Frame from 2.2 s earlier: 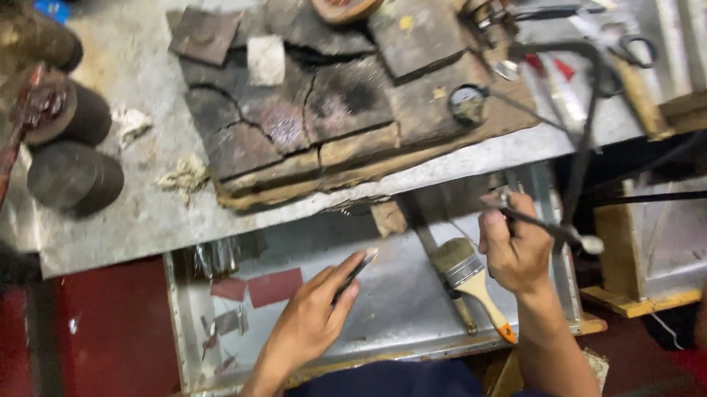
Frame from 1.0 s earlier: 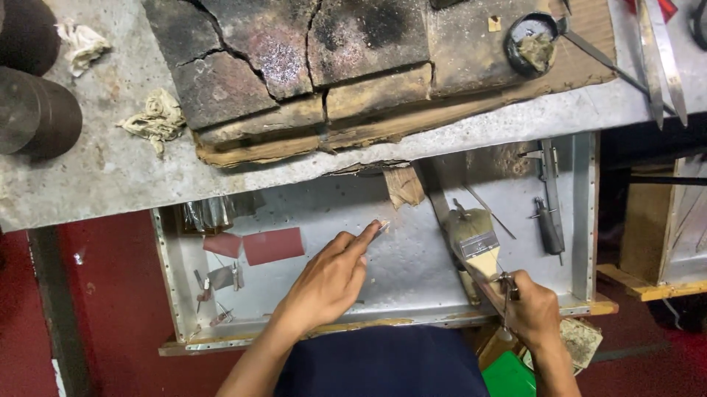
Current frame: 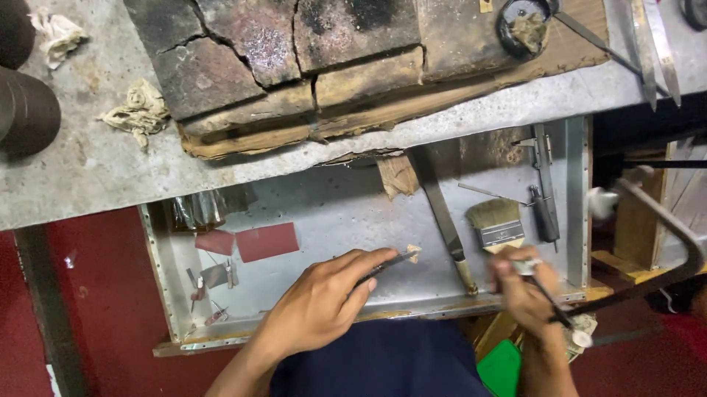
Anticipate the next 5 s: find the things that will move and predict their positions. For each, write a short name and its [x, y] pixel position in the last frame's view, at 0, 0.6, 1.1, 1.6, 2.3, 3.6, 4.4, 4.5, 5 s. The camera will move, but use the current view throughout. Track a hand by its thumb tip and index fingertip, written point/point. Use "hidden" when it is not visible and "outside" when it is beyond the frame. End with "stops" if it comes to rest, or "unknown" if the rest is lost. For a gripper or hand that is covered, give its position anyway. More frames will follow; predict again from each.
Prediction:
jeweler's saw: [624, 270] [548, 272] [553, 262] [561, 241] [469, 234] [415, 225] [418, 235] [421, 239] [421, 244]
small dark pliers: [384, 266] [378, 254] [373, 250] [371, 215] [380, 204] [376, 207] [371, 214] hidden hidden
small metal workpiece: [413, 253] [412, 236] [411, 227] [393, 196] stops
left hand: [371, 283]/[393, 252] [369, 271]/[390, 236] [367, 267]/[389, 233] [366, 243]/[377, 200] [357, 236]/[379, 191] [361, 232]/[381, 190] [364, 230]/[356, 251] [366, 233]/[344, 255] [367, 233]/[344, 257]
right hand: [497, 264]/[490, 273] [407, 248]/[417, 230] [407, 239]/[416, 216] [407, 225]/[432, 189] [422, 236]/[413, 229] [396, 227]/[398, 214] [414, 235]/[409, 224] [411, 219]/[410, 222] [408, 222]/[402, 213]

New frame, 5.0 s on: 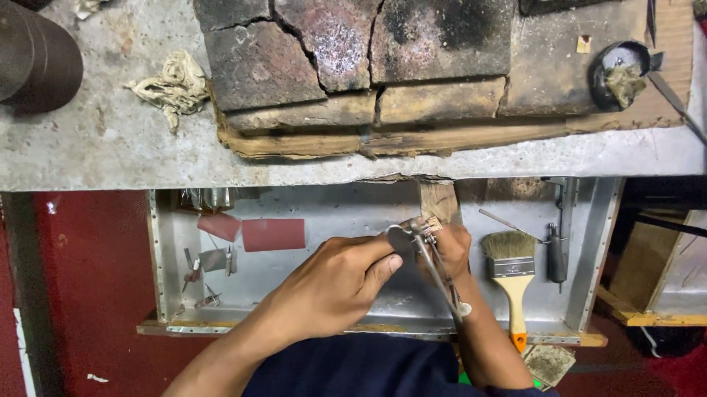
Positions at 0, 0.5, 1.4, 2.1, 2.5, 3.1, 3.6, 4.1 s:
jeweler's saw: [436, 267] [433, 264] [478, 240] [474, 243] [477, 242] [515, 250] [506, 265] [498, 250]
left hand: [397, 258]/[367, 278] [398, 260]/[382, 274] [393, 263]/[418, 228] [393, 268]/[419, 222] stops
right hand: [428, 243]/[421, 231] [430, 238]/[427, 243] [426, 247]/[429, 253] [425, 247]/[426, 256] [423, 249]/[428, 259] [413, 235]/[428, 248] [422, 248]/[426, 253] [429, 253]/[424, 251]

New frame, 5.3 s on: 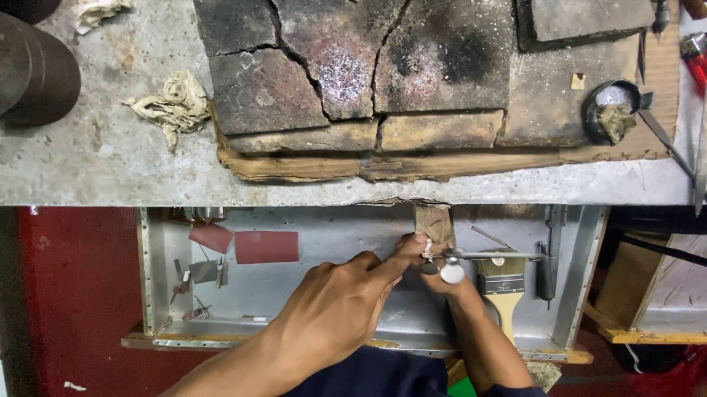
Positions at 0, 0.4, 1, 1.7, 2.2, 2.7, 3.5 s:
jeweler's saw: [488, 256] [488, 257] [472, 261] [476, 255] [495, 261] [486, 265] [480, 252]
right hand: [419, 258]/[408, 257] [410, 257]/[400, 251] [411, 257]/[402, 251] [411, 268]/[402, 261] [421, 242]/[406, 240] [433, 244]/[420, 245] [412, 268]/[406, 267]

